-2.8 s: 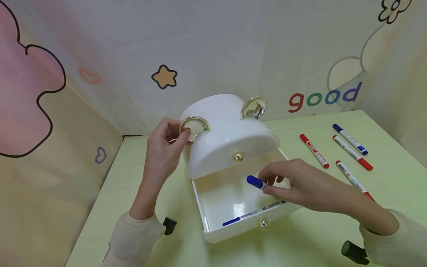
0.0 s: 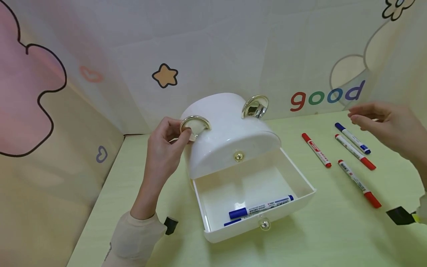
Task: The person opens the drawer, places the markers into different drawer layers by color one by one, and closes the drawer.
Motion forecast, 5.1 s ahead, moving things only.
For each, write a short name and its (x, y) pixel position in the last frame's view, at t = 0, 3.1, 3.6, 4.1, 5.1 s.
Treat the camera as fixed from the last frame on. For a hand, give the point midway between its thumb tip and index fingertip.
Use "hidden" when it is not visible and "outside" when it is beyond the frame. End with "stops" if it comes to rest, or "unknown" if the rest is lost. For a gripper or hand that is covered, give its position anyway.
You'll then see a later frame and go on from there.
blue-capped white marker: (352, 138) hidden hidden (359, 120) (349, 101)

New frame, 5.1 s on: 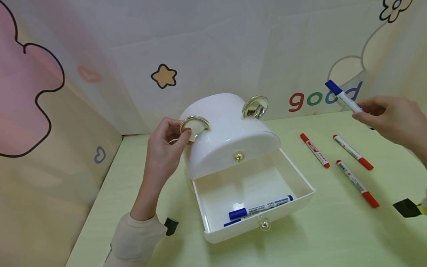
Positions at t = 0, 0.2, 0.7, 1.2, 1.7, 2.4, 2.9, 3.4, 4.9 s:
blue-capped white marker: (348, 102) (349, 99) (342, 100) (323, 115) (302, 142) (274, 167) (263, 177) (257, 181) (249, 190)
right hand: (347, 117) (348, 115) (344, 117) (329, 130) (307, 149) (282, 171) (271, 177) (265, 182) (260, 183)

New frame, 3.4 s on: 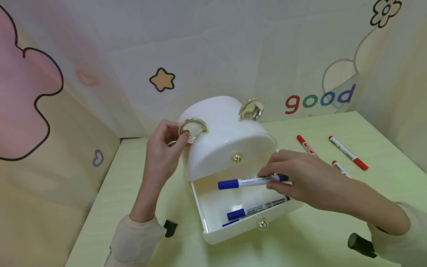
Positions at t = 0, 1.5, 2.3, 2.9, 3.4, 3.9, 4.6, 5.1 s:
blue-capped white marker: (254, 181) (247, 190) (247, 181) stops
right hand: (263, 182) (258, 183) (275, 171) (285, 178) (281, 199) (268, 216) (259, 224) (259, 224)

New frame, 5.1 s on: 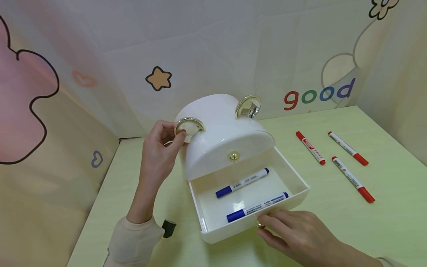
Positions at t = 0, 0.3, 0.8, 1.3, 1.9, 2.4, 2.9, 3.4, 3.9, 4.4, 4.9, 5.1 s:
wide white drawer with gold knob: (247, 197) (247, 197) (243, 190) (239, 184) (237, 179) (235, 177) (233, 174) stops
right hand: (257, 223) (257, 223) (253, 214) (248, 200) (243, 192) (240, 186) (237, 180) (236, 176) (239, 178) (243, 185) (237, 187) (237, 187)

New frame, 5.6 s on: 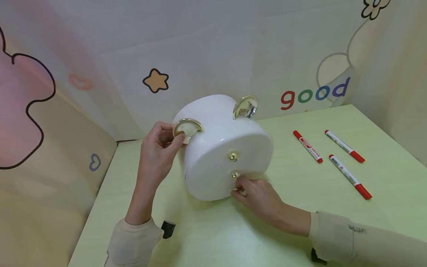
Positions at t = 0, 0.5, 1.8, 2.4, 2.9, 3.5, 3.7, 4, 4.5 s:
curved white drawer with gold knob: (230, 191) (230, 191) (232, 191) (233, 190) (238, 195) (242, 202) (244, 204) (244, 205) (246, 207)
right hand: (237, 188) (236, 188) (239, 188) (239, 189) (245, 201) (249, 217) (251, 219) (251, 222) (253, 224)

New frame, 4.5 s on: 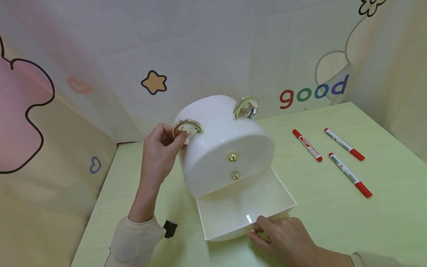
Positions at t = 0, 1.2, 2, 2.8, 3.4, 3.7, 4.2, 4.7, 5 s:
red-capped white marker: (350, 175) (350, 175) (350, 175) (350, 175) (350, 175) (350, 175) (349, 175) (354, 172) (358, 163)
right hand: (252, 224) (277, 194) (323, 153) (342, 147) (342, 158) (340, 162) (337, 166) (343, 163) (345, 155)

